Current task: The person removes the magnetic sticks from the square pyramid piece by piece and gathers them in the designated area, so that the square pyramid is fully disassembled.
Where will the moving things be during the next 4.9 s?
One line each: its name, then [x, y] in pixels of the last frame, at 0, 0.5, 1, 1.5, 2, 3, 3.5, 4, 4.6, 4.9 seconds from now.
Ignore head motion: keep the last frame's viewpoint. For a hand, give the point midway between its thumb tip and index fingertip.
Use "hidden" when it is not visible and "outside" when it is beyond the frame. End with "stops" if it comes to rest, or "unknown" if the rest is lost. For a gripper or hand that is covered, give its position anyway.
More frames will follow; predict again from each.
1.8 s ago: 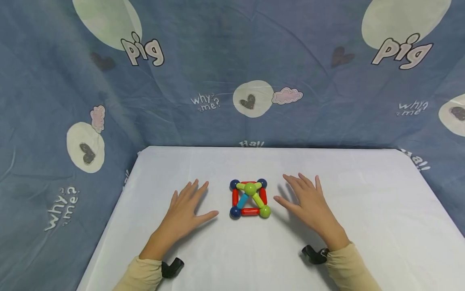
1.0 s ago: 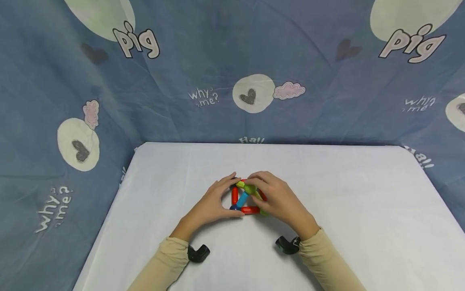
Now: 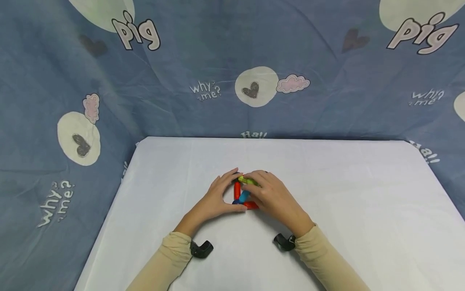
light blue magnetic stick: [243, 196] [240, 193] [239, 188] [239, 188] [240, 187] [242, 186] [258, 178] [289, 178] [281, 178] [270, 183]
green magnetic ball: [252, 184] [252, 183] [253, 183] [254, 183] [254, 183] [255, 182] [265, 178] [282, 179] [277, 180] [272, 182]
yellow-green magnetic stick: [261, 194] [261, 194] [261, 194] [261, 194] [261, 194] [261, 192] [266, 193] [274, 192] [270, 192] [267, 194]
right hand: [239, 192] [238, 191] [238, 186] [243, 184] [244, 184] [246, 182] [255, 178] [274, 179] [268, 181] [263, 182]

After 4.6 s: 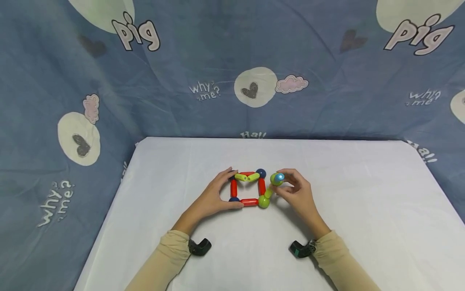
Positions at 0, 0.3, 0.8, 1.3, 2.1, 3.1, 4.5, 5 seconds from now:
light blue magnetic stick: [280, 178] [269, 182] [259, 186] [254, 185] [251, 186] [224, 174] [166, 181] [167, 181]
green magnetic ball: [276, 179] [272, 181] [267, 184] [267, 184] [266, 184] [272, 182] stops
left hand: [234, 186] [235, 181] [254, 188] [249, 186] [246, 189] [221, 173] [164, 181] [167, 176]
right hand: [267, 181] [262, 182] [258, 184] [257, 185] [258, 185] [265, 183] stops

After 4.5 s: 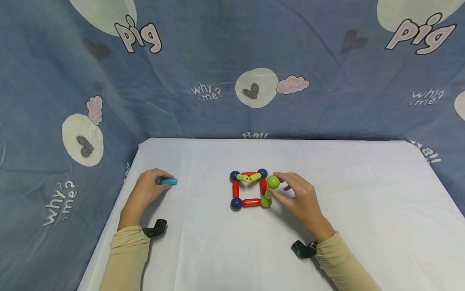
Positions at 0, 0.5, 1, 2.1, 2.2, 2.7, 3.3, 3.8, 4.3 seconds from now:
green magnetic ball: [273, 182] [272, 183] [269, 183] [269, 184] [269, 184] [275, 179] [278, 161] [275, 154] [275, 155]
left hand: [166, 181] [169, 176] [211, 180] [259, 192] stops
right hand: [265, 183] [264, 184] [261, 185] [260, 186] [260, 186] [267, 180] [271, 160] [267, 153] [267, 154]

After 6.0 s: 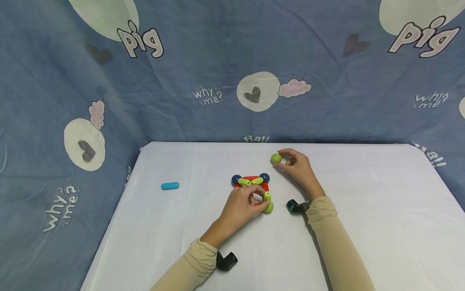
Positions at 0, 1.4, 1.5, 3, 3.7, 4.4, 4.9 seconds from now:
yellow-green magnetic stick: [267, 196] [267, 196] [266, 196] [239, 188] [198, 184] [193, 183] [194, 184]
left hand: [260, 199] [260, 199] [261, 198] [233, 188] [193, 184] [189, 184] [189, 184]
right hand: [269, 158] [272, 182] [266, 197] [258, 204] stops

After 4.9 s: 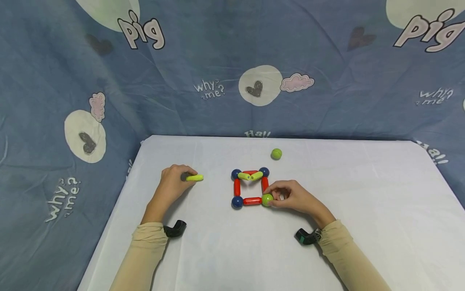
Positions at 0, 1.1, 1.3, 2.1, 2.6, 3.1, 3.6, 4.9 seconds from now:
magnetic stick and ball pyramid frame: [251, 187] [252, 187] [252, 187] [253, 187] [254, 188] [258, 188] [263, 192] [268, 219]
dark blue magnetic ball: [238, 202] [238, 202] [237, 201] [232, 200] [226, 199] [226, 196] [226, 194] [238, 194]
left hand: [189, 178] [206, 181] [232, 198] [234, 204] [227, 202] [224, 196] [225, 193] [236, 194]
right hand: [260, 199] [259, 199] [258, 199] [260, 202] [265, 199] [269, 199] [270, 181] [260, 196]

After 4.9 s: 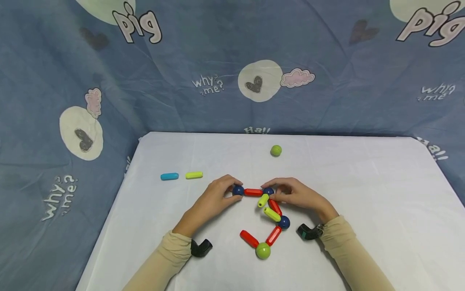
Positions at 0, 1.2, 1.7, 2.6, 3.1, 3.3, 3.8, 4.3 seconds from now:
magnetic stick and ball pyramid frame: [267, 216] [271, 225] stops
dark blue magnetic ball: [238, 191] [246, 197] [246, 196] [246, 196] [245, 195] [235, 189] [241, 184] [254, 158]
left hand: [236, 191] [243, 198] [243, 196] [242, 197] [240, 194] [233, 189] [238, 184] [250, 157]

